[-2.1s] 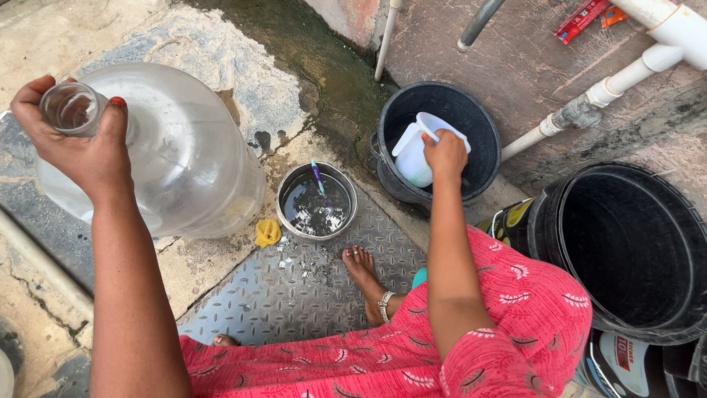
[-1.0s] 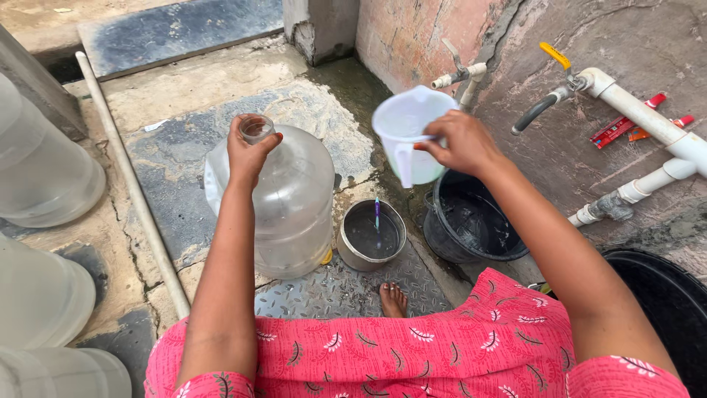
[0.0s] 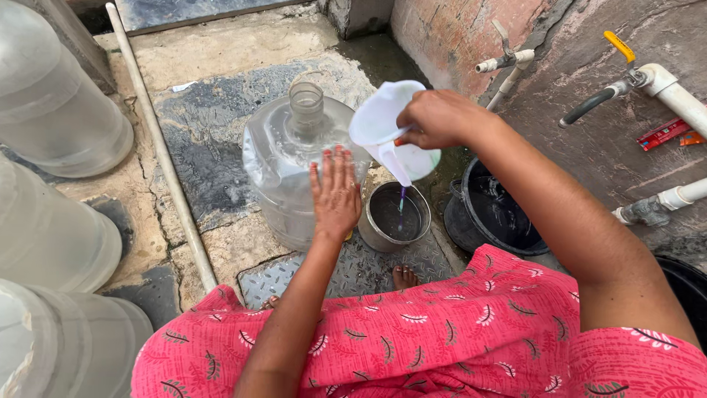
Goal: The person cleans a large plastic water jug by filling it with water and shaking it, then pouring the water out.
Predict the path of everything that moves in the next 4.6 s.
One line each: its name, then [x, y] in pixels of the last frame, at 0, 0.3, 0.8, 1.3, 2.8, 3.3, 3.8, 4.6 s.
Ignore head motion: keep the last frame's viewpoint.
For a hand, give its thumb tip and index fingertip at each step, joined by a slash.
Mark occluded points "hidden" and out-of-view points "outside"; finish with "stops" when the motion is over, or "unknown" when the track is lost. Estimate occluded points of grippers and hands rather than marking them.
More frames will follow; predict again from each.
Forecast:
large clear plastic water jug: [304, 175] [304, 171] [309, 167] [304, 165] [295, 139] [344, 104] [376, 130] [318, 165]
pale blue-white plastic mug: [398, 133] [399, 141] [368, 62] [456, 136] [508, 211] stops
left hand: [356, 182]/[344, 151] [359, 185]/[365, 163] [290, 166]/[267, 147] [252, 177]/[238, 169] [264, 215]/[277, 206] [274, 205]/[283, 200] [287, 207]/[292, 204] [229, 147]/[191, 138]
right hand: [402, 145]/[406, 134] [389, 159]/[392, 145] [361, 96]/[366, 85] [455, 143]/[468, 141] unknown

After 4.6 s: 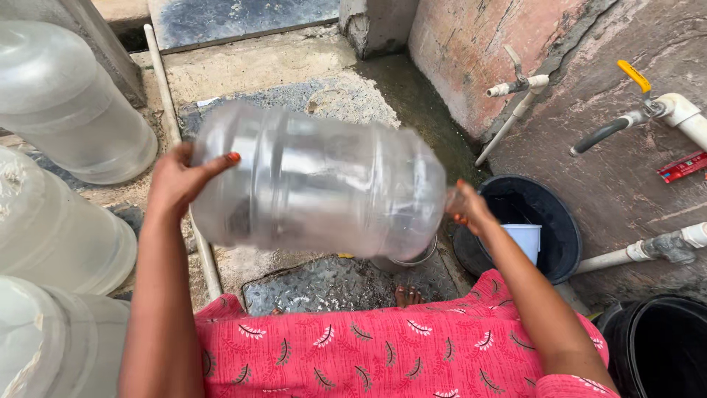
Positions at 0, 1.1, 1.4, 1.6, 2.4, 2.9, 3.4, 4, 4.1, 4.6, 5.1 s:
large clear plastic water jug: [320, 182] [328, 126] [324, 190] [320, 212] [310, 223] [300, 140] [294, 156] [307, 175] [315, 202] [305, 129] [309, 178]
left hand: [232, 163]/[200, 153] [76, 167]/[148, 117] [219, 161]/[208, 168] [229, 175]/[205, 192] [225, 191]/[205, 205] [188, 157]/[176, 149] [187, 159]/[171, 156] [217, 169]/[191, 174] [231, 178]/[202, 199] [187, 155]/[174, 136] [215, 174]/[193, 179]
right hand: [461, 180]/[445, 192] [513, 144]/[485, 137] [463, 170]/[448, 191] [454, 172]/[445, 194] [431, 175]/[430, 201] [471, 129]/[458, 132] [455, 138]/[439, 147] [451, 156]/[435, 182] [441, 166]/[433, 194] [469, 125]/[445, 125] [449, 143]/[436, 161]

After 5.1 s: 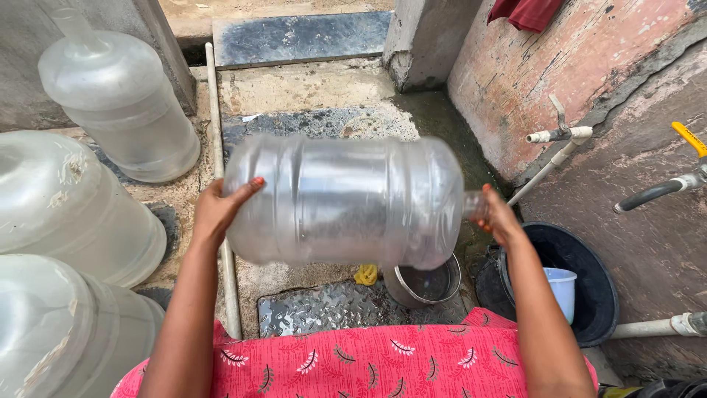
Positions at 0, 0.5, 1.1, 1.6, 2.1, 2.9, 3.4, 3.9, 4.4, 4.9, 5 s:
large clear plastic water jug: [345, 202] [344, 182] [341, 123] [337, 232] [339, 159] [350, 130] [342, 232] [341, 163] [348, 177] [343, 175] [343, 218]
left hand: [258, 188]/[235, 189] [251, 173]/[233, 165] [184, 159]/[196, 133] [268, 195]/[232, 201] [239, 165]/[222, 144] [224, 167]/[207, 120] [272, 192]/[241, 208] [252, 173]/[225, 149] [241, 172]/[229, 162] [267, 169]/[236, 152] [272, 188]/[242, 190]
right hand: [486, 184]/[470, 200] [487, 188]/[469, 202] [544, 157]/[519, 146] [465, 210]/[454, 232] [494, 176]/[473, 171] [539, 160]/[510, 152] [474, 202]/[463, 225] [506, 173]/[484, 180] [512, 176]/[494, 183] [500, 187]/[481, 199] [479, 214]/[465, 235]

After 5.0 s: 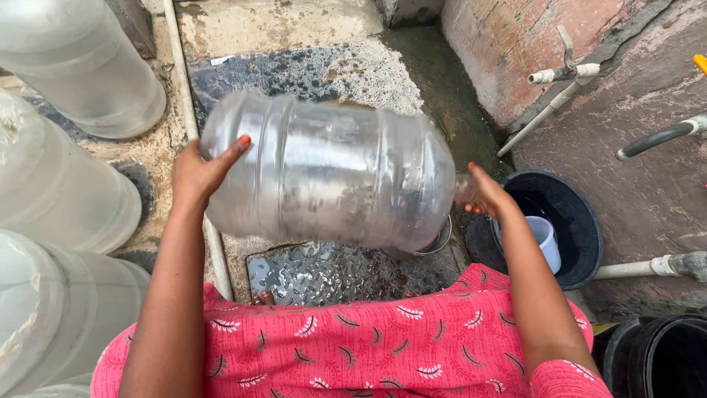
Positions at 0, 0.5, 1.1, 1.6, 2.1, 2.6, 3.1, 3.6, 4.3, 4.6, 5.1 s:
large clear plastic water jug: [329, 174] [324, 68] [337, 183] [342, 106] [349, 113] [345, 138] [339, 56] [341, 174] [325, 91] [335, 203] [340, 67]
left hand: [247, 144]/[213, 146] [76, 107]/[123, 95] [246, 153]/[216, 157] [229, 148]/[195, 100] [209, 118]/[203, 101] [240, 140]/[213, 131] [111, 93]/[149, 78] [243, 148]/[204, 133] [195, 149]/[161, 82] [246, 164]/[213, 176] [157, 136]/[150, 76]
right hand: [473, 165]/[457, 187] [561, 104]/[540, 96] [479, 149]/[464, 169] [530, 122]/[508, 120] [539, 114]/[507, 118] [516, 139]/[498, 151] [571, 107]/[552, 100] [500, 148]/[482, 168] [550, 109]/[523, 113] [473, 166]/[462, 197] [557, 108]/[534, 99]

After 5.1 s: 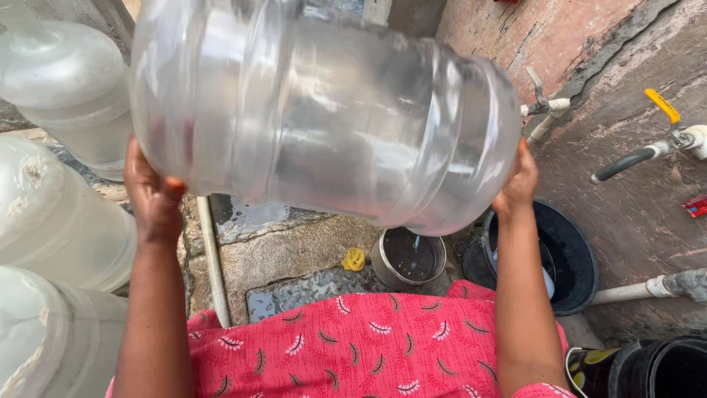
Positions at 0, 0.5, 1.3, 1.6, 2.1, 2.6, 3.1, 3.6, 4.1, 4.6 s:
large clear plastic water jug: [326, 116] [331, 232] [346, 210] [336, 171] [340, 177] [324, 112] [334, 212] [309, 111] [338, 239] [334, 113]
left hand: [168, 182]/[164, 132] [252, 193]/[219, 209] [250, 187]/[221, 192] [215, 149]/[214, 157] [239, 184]/[225, 174] [114, 157]/[144, 129] [241, 190]/[227, 193] [56, 181]/[107, 116] [257, 205]/[230, 220] [172, 173]/[153, 113]
right hand: [525, 142]/[504, 135] [461, 190]/[453, 220] [492, 183]/[474, 214] [504, 150]/[483, 161] [499, 169]/[482, 184] [545, 142]/[526, 133] [473, 200]/[463, 219] [573, 142]/[556, 138] [463, 208]/[456, 227] [564, 150]/[539, 133]

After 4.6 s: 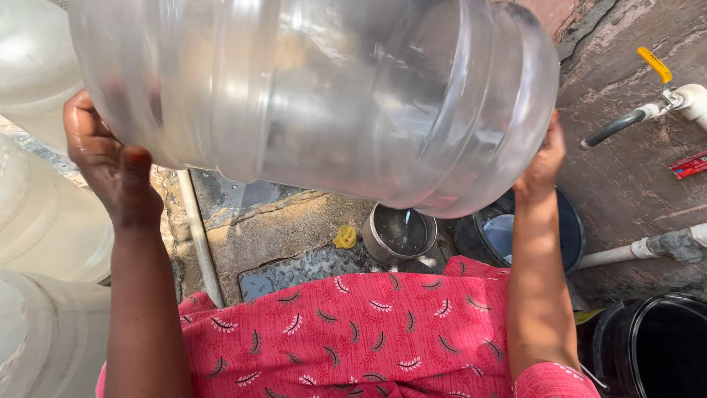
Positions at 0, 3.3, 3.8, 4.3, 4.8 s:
large clear plastic water jug: [315, 83] [311, 165] [303, 133] [329, 123] [380, 174]
left hand: [137, 154]/[113, 89] [249, 235]/[266, 215] [241, 242]/[254, 219] [247, 234]/[258, 209] [262, 195]/[265, 190]
right hand: [557, 115]/[532, 99] outside unknown

